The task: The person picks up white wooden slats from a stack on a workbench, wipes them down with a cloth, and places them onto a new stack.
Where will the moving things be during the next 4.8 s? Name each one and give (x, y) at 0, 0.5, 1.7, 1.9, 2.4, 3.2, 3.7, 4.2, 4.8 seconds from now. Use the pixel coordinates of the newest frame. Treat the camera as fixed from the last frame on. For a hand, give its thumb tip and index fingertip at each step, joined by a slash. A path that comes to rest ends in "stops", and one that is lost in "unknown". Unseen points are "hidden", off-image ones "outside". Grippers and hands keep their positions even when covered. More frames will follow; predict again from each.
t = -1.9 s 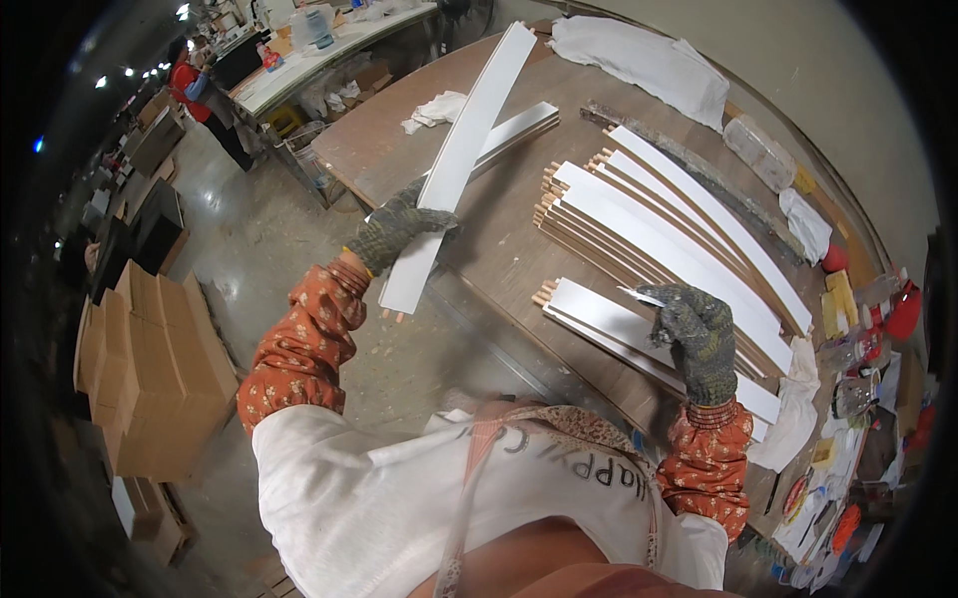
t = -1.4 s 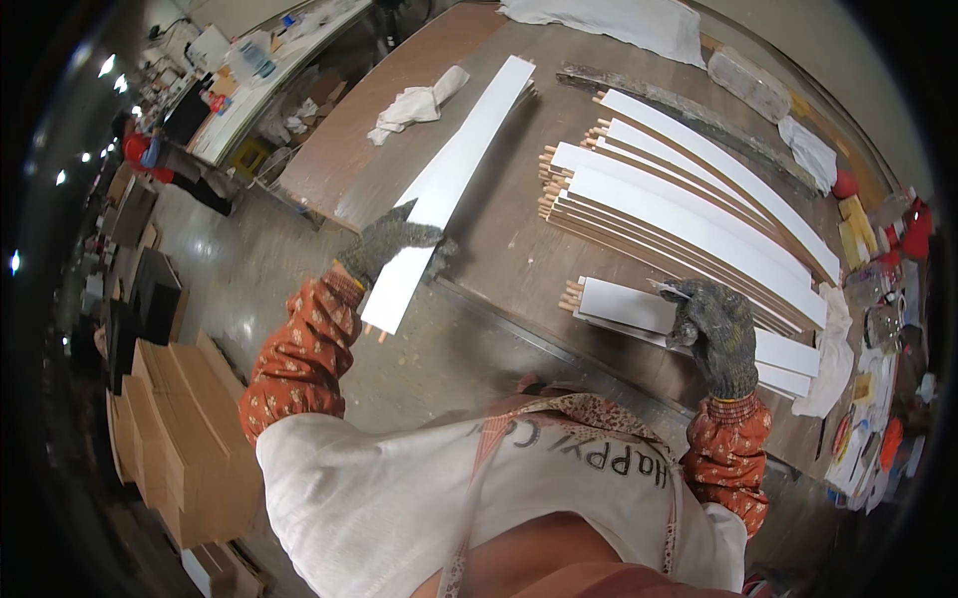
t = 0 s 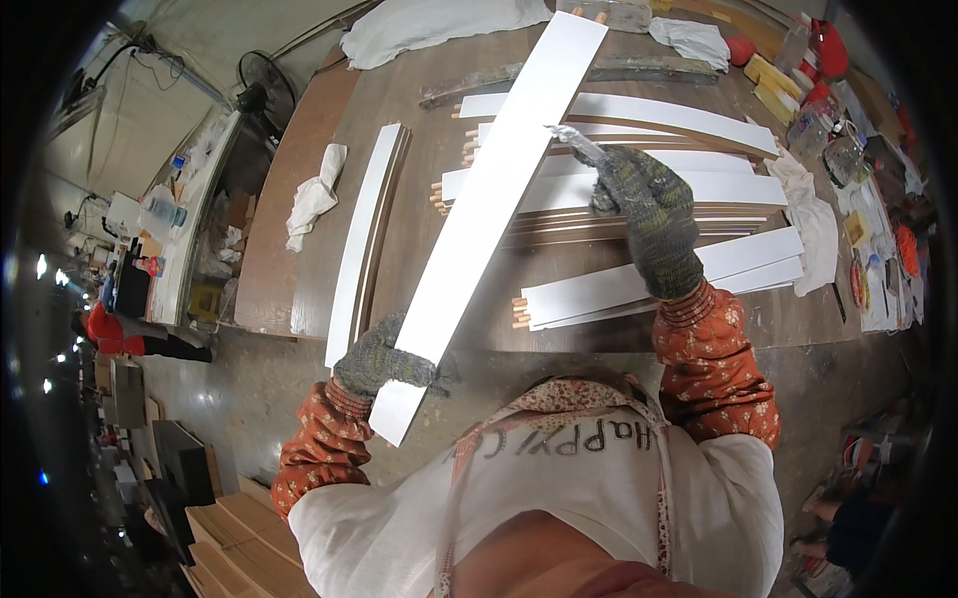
white wooden slat with dowels: (481, 217) (482, 218) (425, 237) (410, 245) (430, 235) (802, 408) (789, 428) (758, 418) (797, 428)
small scraper blade: (579, 144) (569, 148) (496, 181) (466, 278) (370, 354) (837, 411) (818, 443) (796, 439) (802, 428)
left hand: (424, 372)/(442, 320) (421, 377)/(440, 322) (418, 391)/(428, 341) (417, 390)/(425, 342) (423, 388)/(427, 352) (618, 477)/(642, 397) (640, 490)/(653, 432) (614, 478)/(610, 426) (634, 509)/(654, 423)
right hand: (615, 169)/(598, 154) (594, 180)/(589, 149) (532, 208)/(499, 189) (507, 288)/(485, 264) (445, 371)/(402, 327) (836, 438)/(833, 412) (812, 474)/(806, 455) (795, 467)/(784, 455) (796, 456)/(794, 446)

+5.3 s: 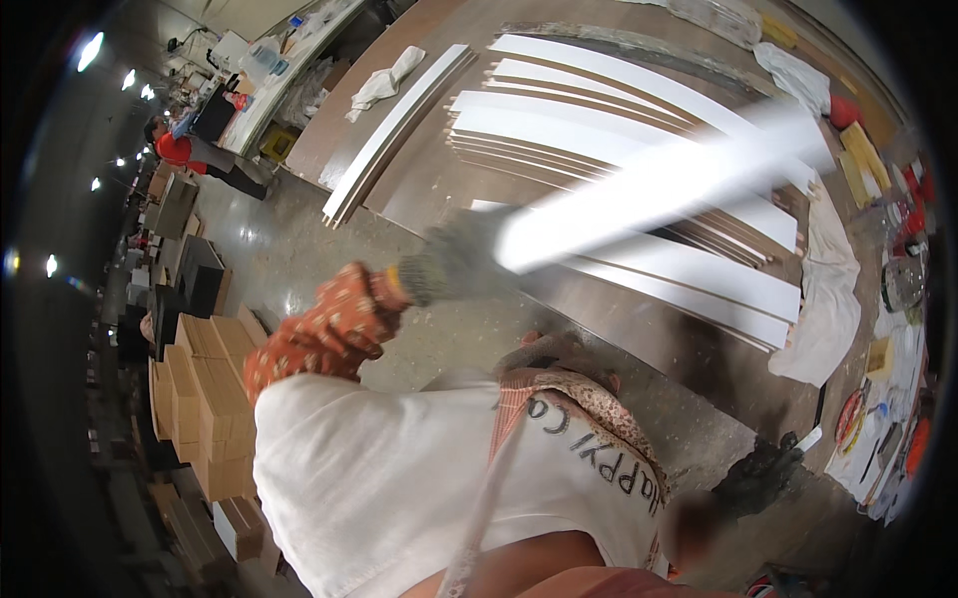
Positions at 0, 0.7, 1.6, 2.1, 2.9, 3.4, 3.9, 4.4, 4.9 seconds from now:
white wooden slat with dowels: (636, 202) (418, 129) (532, 182) stops
white wooden slat with dowels: (659, 257) (659, 257) (702, 303) (685, 296) (653, 307) (672, 336) (789, 261) (729, 234) (689, 229)
small scraper blade: (808, 440) (799, 377) (765, 380) (851, 371) (899, 338) (855, 368) (830, 398) (778, 394) (702, 373)
left hand: (523, 282)/(529, 220) (416, 176)/(399, 138) (678, 329)/(703, 268) (649, 330)/(676, 288) (576, 338)/(594, 314) (606, 335)/(631, 292) (809, 271)/(815, 250) (740, 338)/(742, 305) (676, 297)/(705, 278)
right hand: (771, 453)/(794, 445) (772, 392)/(782, 373) (743, 405)/(744, 386) (837, 380)/(837, 369) (853, 362)/(871, 352) (817, 402)/(840, 381) (802, 406)/(815, 395) (768, 419)/(761, 403) (714, 403)/(716, 385)

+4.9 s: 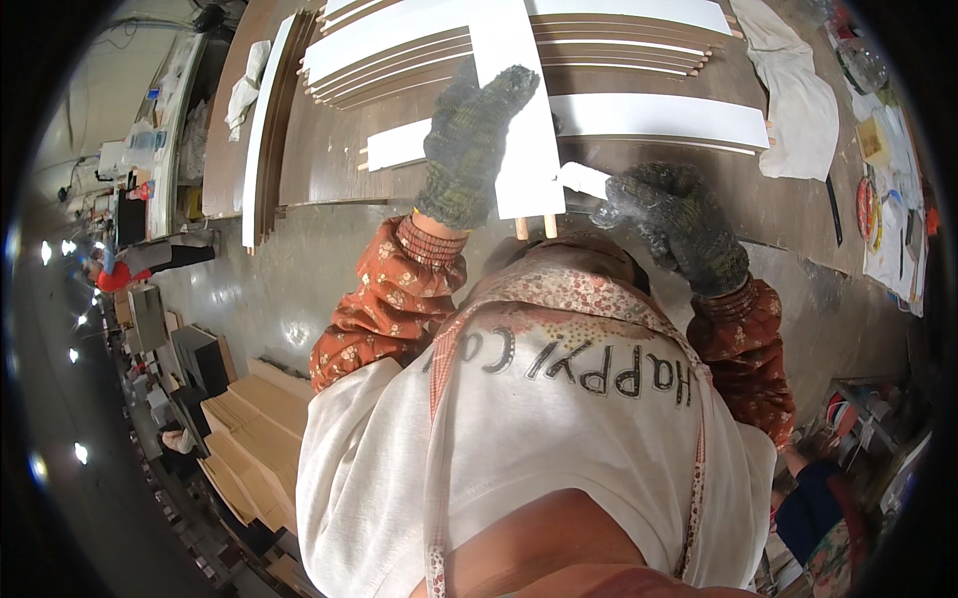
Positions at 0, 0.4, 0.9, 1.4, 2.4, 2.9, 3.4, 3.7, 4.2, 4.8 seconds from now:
white wooden slat with dowels: (504, 52) (496, 49) (490, 47) (492, 43) (493, 41) (488, 39) (500, 38) (503, 40) (506, 49) (495, 36)
small scraper blade: (585, 179) (575, 171) (571, 191) (570, 167) (578, 171) (580, 188) (621, 63) (599, 86) (608, 91) (573, 179)
left hand: (514, 119)/(524, 81) (505, 120)/(519, 84) (483, 112)/(508, 77) (489, 105)/(499, 69) (489, 97)/(509, 66) (489, 103)/(510, 65) (532, 103)/(522, 60) (486, 132)/(502, 81) (488, 119)/(502, 70) (486, 123)/(491, 66)
right hand: (623, 208)/(612, 185) (607, 193)/(596, 169) (608, 210)/(599, 184) (619, 183)/(600, 163) (624, 178)/(606, 146) (622, 180)/(600, 151) (663, 77)/(632, 68) (645, 86)/(576, 92) (623, 115)/(590, 99) (608, 178)/(591, 166)

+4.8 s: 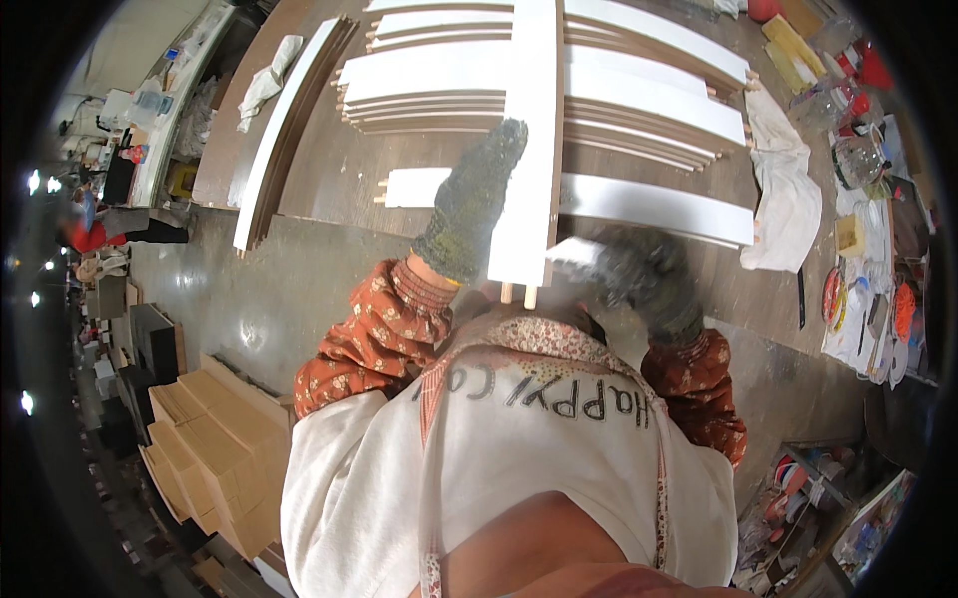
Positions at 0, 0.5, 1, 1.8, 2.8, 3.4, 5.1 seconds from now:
white wooden slat with dowels: (534, 105) (546, 75) (549, 114) (404, 217) (358, 163) (334, 98) (376, 67)
white wooden slat with dowels: (576, 194) (576, 194) (576, 194) (576, 194) (576, 194) (576, 194) (534, 79)
small scraper blade: (575, 254) (576, 226) (489, 226) (740, 65) (654, 22) (748, 98) (809, 172)
left hand: (505, 185)/(525, 134) (535, 182)/(537, 164) (472, 242)/(447, 203) (373, 228)/(351, 192) (309, 260)/(283, 236) (327, 156)/(322, 136) (560, 107)/(567, 75)
right hand: (606, 259)/(592, 245) (603, 240)/(593, 230) (520, 249)/(496, 215) (738, 101)/(715, 86) (664, 51)/(641, 40) (745, 124)/(731, 105) (801, 185)/(799, 170)

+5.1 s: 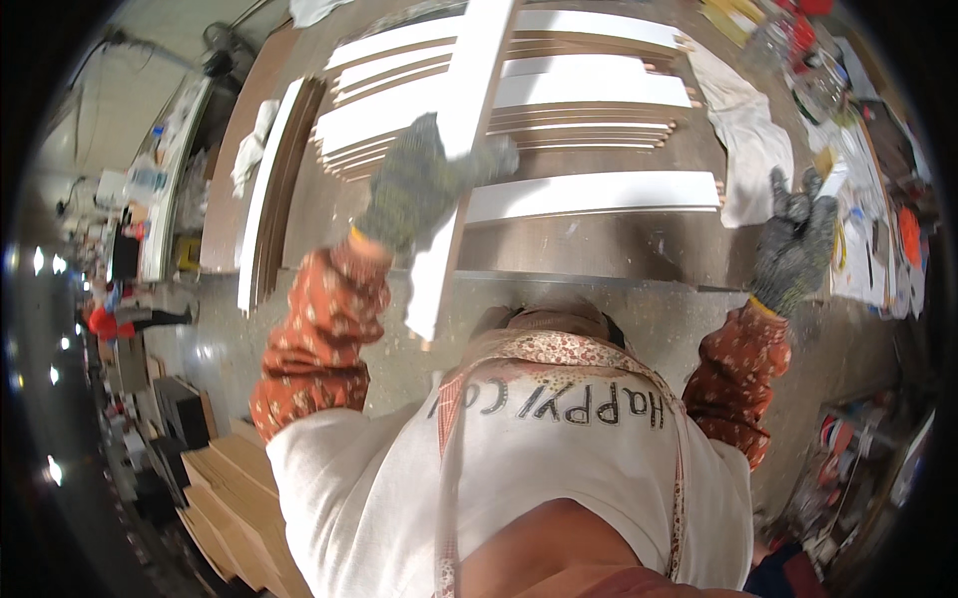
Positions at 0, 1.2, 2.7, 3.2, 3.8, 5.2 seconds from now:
white wooden slat with dowels: (457, 142) (476, 133) (477, 127) (475, 127) (464, 116) (484, 120)
small scraper blade: (832, 182) (533, 258) (535, 272) (555, 236) (531, 232) (557, 238)
left hand: (497, 171)/(497, 125) (504, 88)/(466, 95) (495, 85)/(491, 89) (483, 99)/(488, 83) (479, 113)/(488, 67) (489, 96)/(498, 82)
right hand: (825, 204)/(819, 178) (569, 268)/(559, 257) (581, 277)/(560, 255) (590, 260)/(579, 234) (569, 252)/(559, 238) (592, 238)/(586, 249)

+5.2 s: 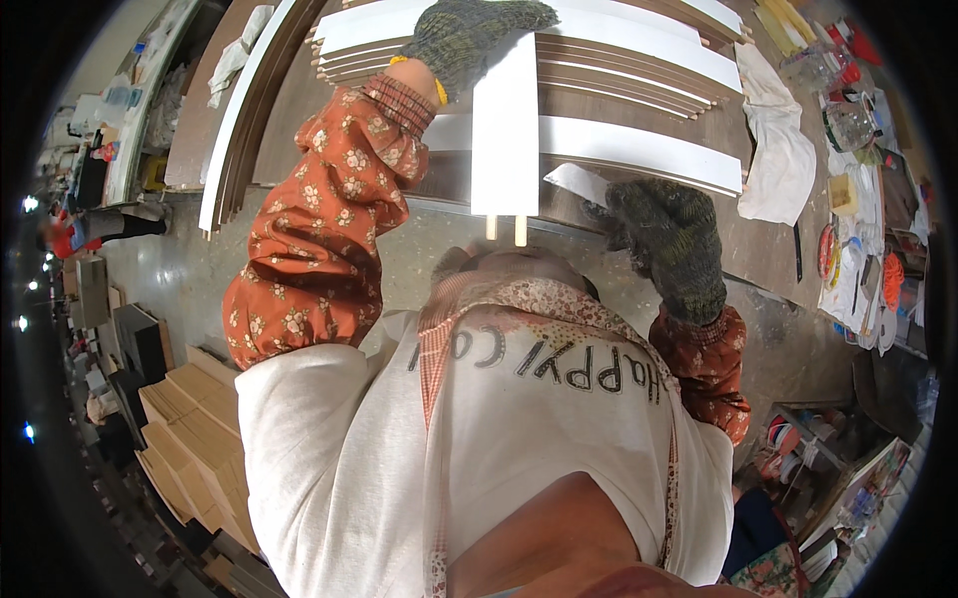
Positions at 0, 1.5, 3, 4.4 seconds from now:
white wooden slat with dowels: (507, 52) (443, 41) (315, 170) (308, 180)
small scraper blade: (578, 184) (614, 143) (348, 167) outside
left hand: (527, 26)/(537, 16) (472, 61)/(431, 30) (314, 265)/(336, 225) (288, 201)/(302, 179)
right hand: (617, 191)/(605, 201) (631, 169)/(620, 165) (387, 163)/(377, 160) outside

